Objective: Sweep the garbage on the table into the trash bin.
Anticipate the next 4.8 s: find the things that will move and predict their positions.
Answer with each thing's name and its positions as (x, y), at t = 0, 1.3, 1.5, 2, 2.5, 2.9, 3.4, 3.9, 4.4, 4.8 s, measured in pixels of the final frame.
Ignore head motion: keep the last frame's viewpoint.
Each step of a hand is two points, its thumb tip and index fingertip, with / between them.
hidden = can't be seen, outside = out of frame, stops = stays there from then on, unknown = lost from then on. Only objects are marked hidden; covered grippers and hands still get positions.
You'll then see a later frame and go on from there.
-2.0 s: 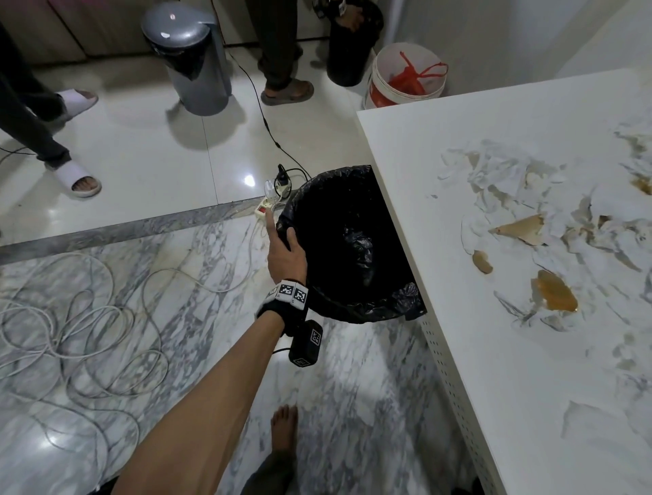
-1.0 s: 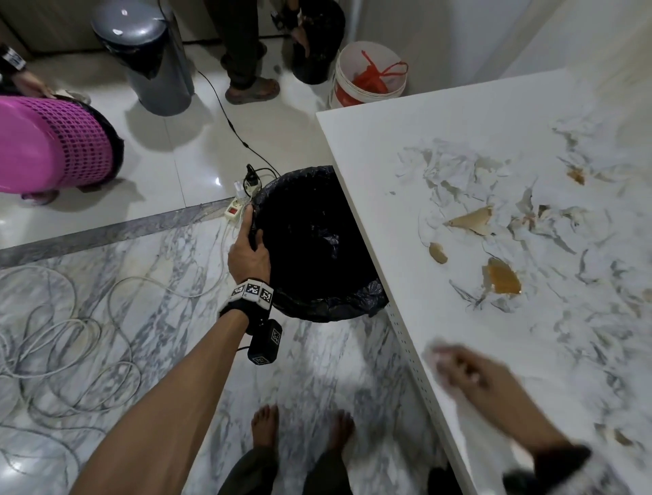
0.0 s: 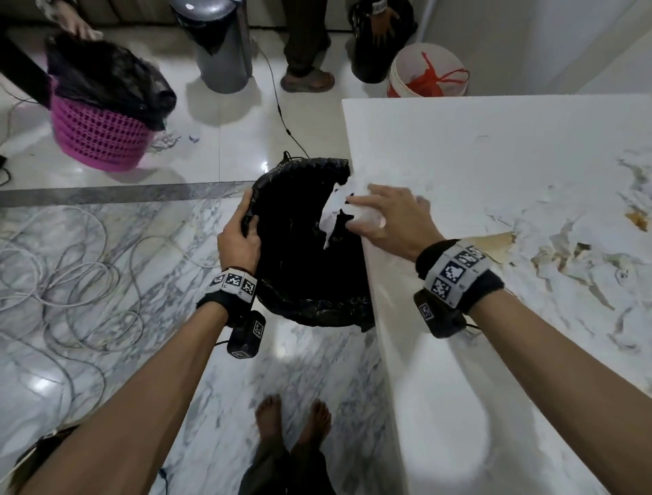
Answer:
trash bin with black liner: (311, 243) (309, 247) (310, 247) (310, 243) (310, 243) (308, 249) (313, 271) (315, 297) (316, 326) (316, 331)
bunch of white paper scraps: (346, 209) (310, 261) (310, 261) (314, 240) (317, 245) (310, 258) (312, 284) (315, 322) (316, 377) (312, 374)
tan triangular scrap: (492, 246) (328, 241) (316, 274) (307, 271) (310, 277) (305, 288) (308, 316) (309, 349) hidden hidden
orange-brown scrap: (510, 314) (510, 314) (510, 314) (510, 314) (510, 314) (510, 314) (510, 314) (510, 314) (510, 314) (331, 338)
left hand: (253, 217)/(249, 190) (250, 226)/(241, 197) (249, 225)/(239, 196) (253, 216)/(246, 186) (251, 219)/(245, 191) (246, 231)/(238, 202) (253, 247)/(245, 217) (255, 272)/(248, 242) (253, 307)/(245, 276) (253, 310)/(244, 280)
right hand: (350, 219)/(351, 194) (307, 253)/(317, 208) (337, 206)/(351, 183) (433, 151)/(466, 128) (419, 193)/(454, 186) (354, 232)/(338, 213) (351, 258)/(336, 232) (418, 282)/(456, 261) (368, 310)/(367, 285) (369, 310)/(388, 277)

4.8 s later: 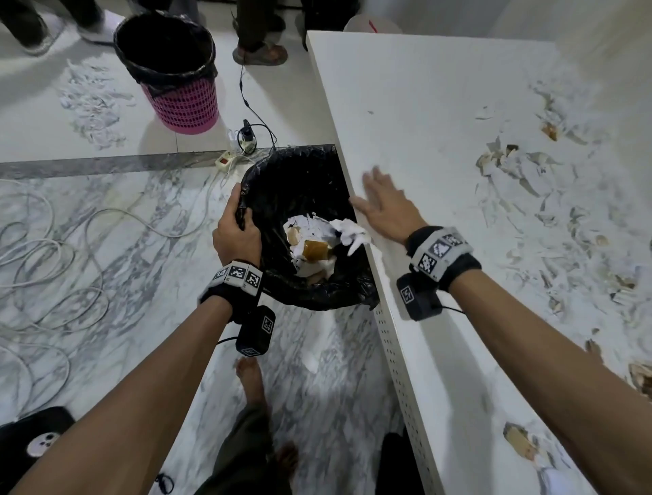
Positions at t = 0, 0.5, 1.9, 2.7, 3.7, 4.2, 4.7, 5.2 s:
trash bin with black liner: (306, 228) (306, 228) (300, 205) (316, 267) (320, 280) (320, 281) (320, 284) (322, 287)
bunch of white paper scraps: (311, 237) (317, 239) (310, 204) (341, 286) (335, 307) (326, 310) (328, 312) (331, 315)
orange-brown scrap: (316, 250) (313, 249) (308, 226) (321, 282) (322, 291) (319, 291) (317, 295) hidden
left hand: (246, 210)/(235, 182) (246, 213)/(236, 186) (243, 181)/(236, 152) (255, 251)/(245, 223) (256, 264)/(246, 236) (258, 260)/(249, 230) (257, 263)/(249, 234) (258, 266)/(250, 235)
right hand: (352, 198)/(364, 176) (445, 198)/(476, 181) (358, 169)/(347, 163) (369, 231)/(356, 218) (368, 251)/(363, 227) (379, 250)/(376, 230) (393, 233)/(395, 207) (353, 275)/(355, 243)

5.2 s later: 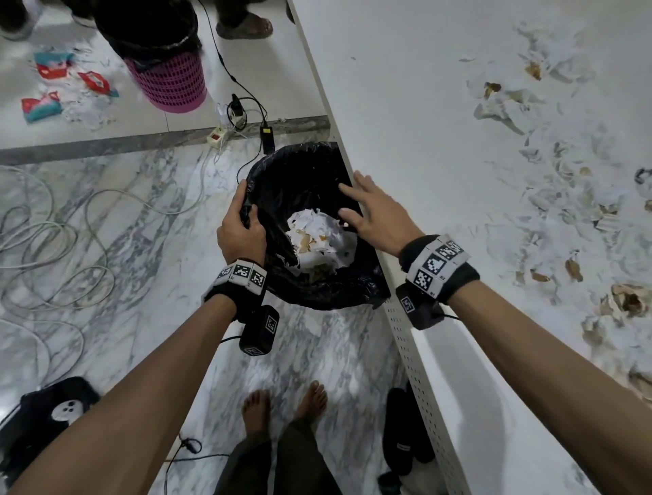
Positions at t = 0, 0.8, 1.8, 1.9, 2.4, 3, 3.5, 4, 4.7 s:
trash bin with black liner: (314, 227) (321, 250) (322, 258) (322, 259) (326, 268) (330, 279) (330, 281) (330, 284) (342, 317)
bunch of white paper scraps: (321, 240) (329, 264) (328, 273) (330, 275) (332, 282) (333, 292) (334, 294) (332, 298) (351, 330)
left hand: (251, 207)/(241, 178) (257, 234)/(246, 206) (260, 241)/(249, 212) (260, 242)/(249, 214) (263, 251)/(253, 222) (265, 261)/(256, 232) (266, 263)/(256, 235) (267, 266)/(257, 237) (278, 304)/(265, 277)
right hand: (342, 210)/(342, 181) (405, 228)/(408, 207) (382, 225)/(374, 200) (382, 233)/(384, 206) (394, 261)/(426, 219) (446, 271)/(475, 236) (392, 255)/(410, 230) (372, 255)/(381, 227) (415, 287)/(414, 257)

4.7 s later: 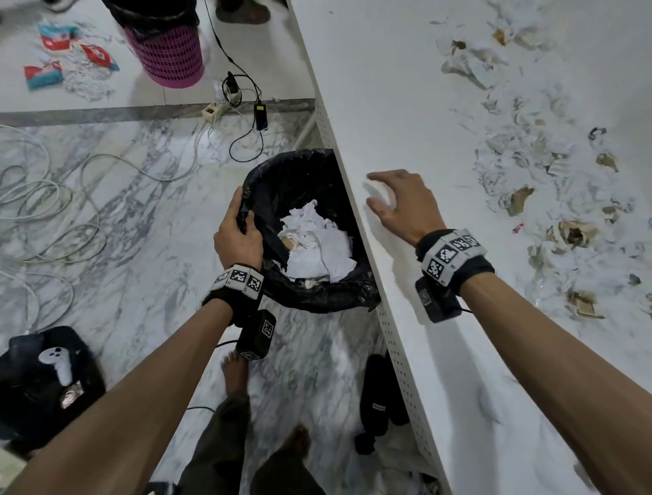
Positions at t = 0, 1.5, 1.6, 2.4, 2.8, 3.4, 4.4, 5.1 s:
trash bin with black liner: (308, 231) (298, 201) (295, 191) (306, 229) (320, 266) (328, 298) (331, 310) (330, 307)
bunch of white paper scraps: (316, 243) (302, 216) (299, 207) (315, 243) (329, 281) (335, 313) (332, 324) (331, 322)
left hand: (249, 213)/(238, 187) (235, 180)/(226, 154) (232, 168)/(226, 143) (248, 207)/(240, 181) (257, 247)/(250, 221) (264, 278)/(258, 252) (267, 283)/(264, 255) (267, 276)/(263, 249)
right hand: (371, 197)/(373, 174) (336, 161)/(350, 135) (330, 146)/(344, 121) (426, 195)/(453, 182) (378, 254)/(375, 226) (433, 273)/(454, 241) (418, 279)/(451, 257) (377, 265)/(385, 253)

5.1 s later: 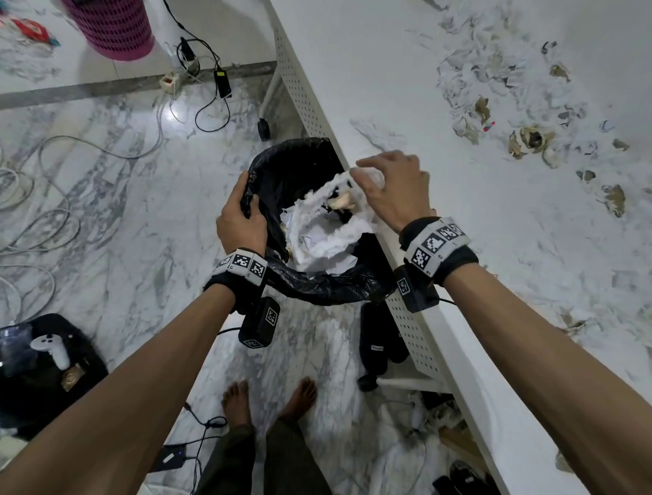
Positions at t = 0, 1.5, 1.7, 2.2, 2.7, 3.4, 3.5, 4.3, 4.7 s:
trash bin with black liner: (317, 223) (327, 243) (330, 248) (327, 255) (340, 271) (351, 308) (351, 309) (369, 338) (377, 352)
bunch of white paper scraps: (319, 237) (329, 255) (328, 259) (330, 268) (338, 282) (355, 321) (357, 322) (372, 349) (378, 364)
left hand: (252, 198)/(244, 172) (264, 212)/(257, 187) (266, 218)/(260, 191) (269, 224)/(263, 197) (276, 240)/(270, 214) (291, 282)/(285, 256) (292, 284)/(285, 257) (304, 313)/(297, 286) (313, 322)/(307, 296)
right hand: (355, 168)/(361, 162) (386, 202)/(397, 186) (433, 224)/(468, 223) (366, 226)/(360, 211) (435, 242)/(455, 223) (391, 289)/(398, 264) (393, 281)/(410, 251) (424, 314)/(427, 287) (521, 313)/(560, 300)

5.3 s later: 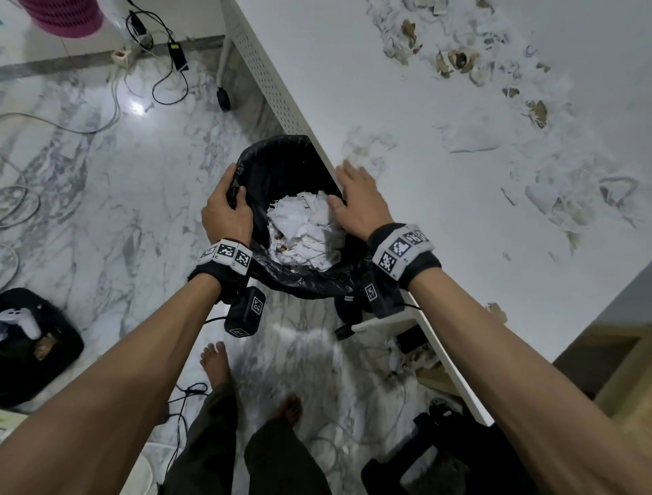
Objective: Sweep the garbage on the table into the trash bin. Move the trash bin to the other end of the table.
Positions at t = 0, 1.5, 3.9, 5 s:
trash bin with black liner: (301, 218) (346, 289) hidden hidden
bunch of white paper scraps: (305, 231) (344, 297) hidden hidden
left hand: (239, 190)/(234, 165) (283, 258)/(278, 232) unknown
right hand: (329, 194)/(338, 163) (487, 292)/(513, 292) unknown

